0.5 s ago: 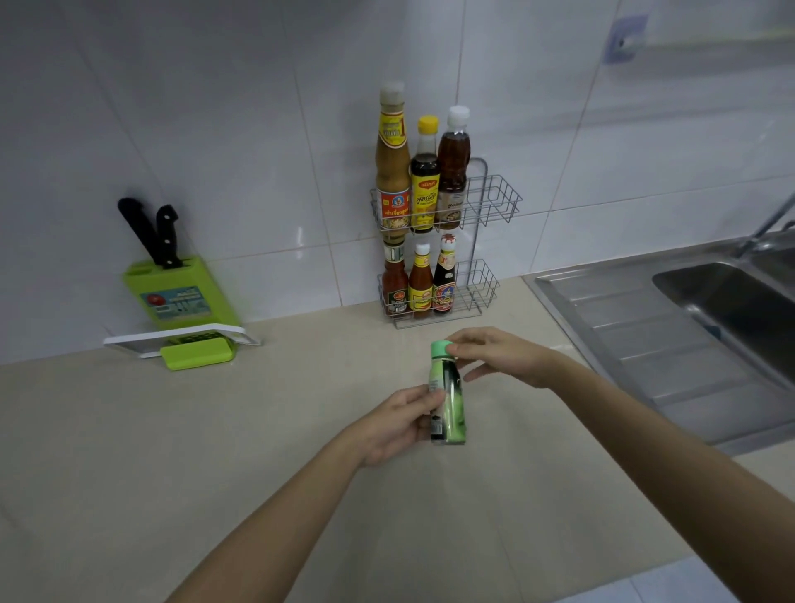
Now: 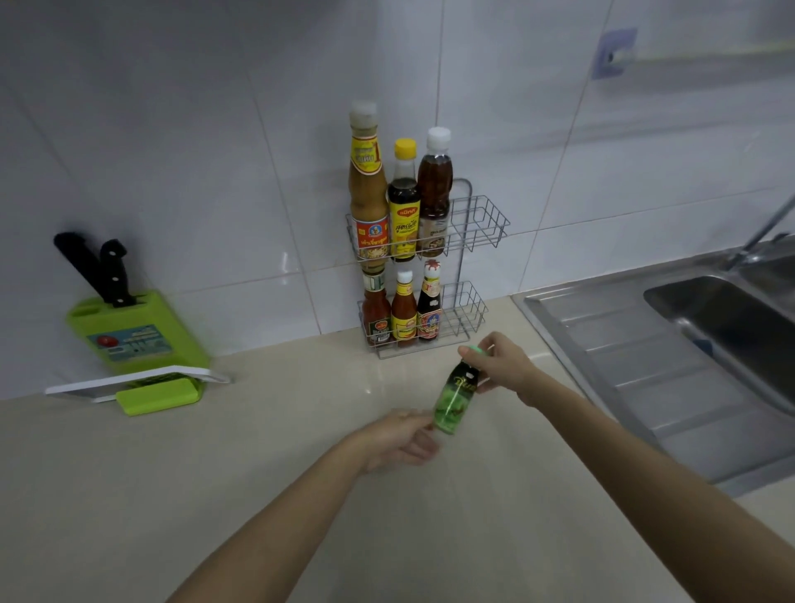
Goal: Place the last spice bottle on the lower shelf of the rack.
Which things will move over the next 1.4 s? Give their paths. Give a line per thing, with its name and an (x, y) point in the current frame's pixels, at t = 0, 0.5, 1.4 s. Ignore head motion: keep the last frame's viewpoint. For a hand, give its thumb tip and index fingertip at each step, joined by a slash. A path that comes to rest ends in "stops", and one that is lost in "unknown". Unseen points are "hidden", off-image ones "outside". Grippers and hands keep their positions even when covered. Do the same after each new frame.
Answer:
small green-capped spice bottle: (458, 390) (483, 293) (452, 305)
left hand: (432, 409)/(436, 426) (357, 350)/(360, 354) (377, 349)/(378, 329)
right hand: (463, 344)/(481, 352) (493, 266)/(501, 280) (446, 299)/(458, 281)

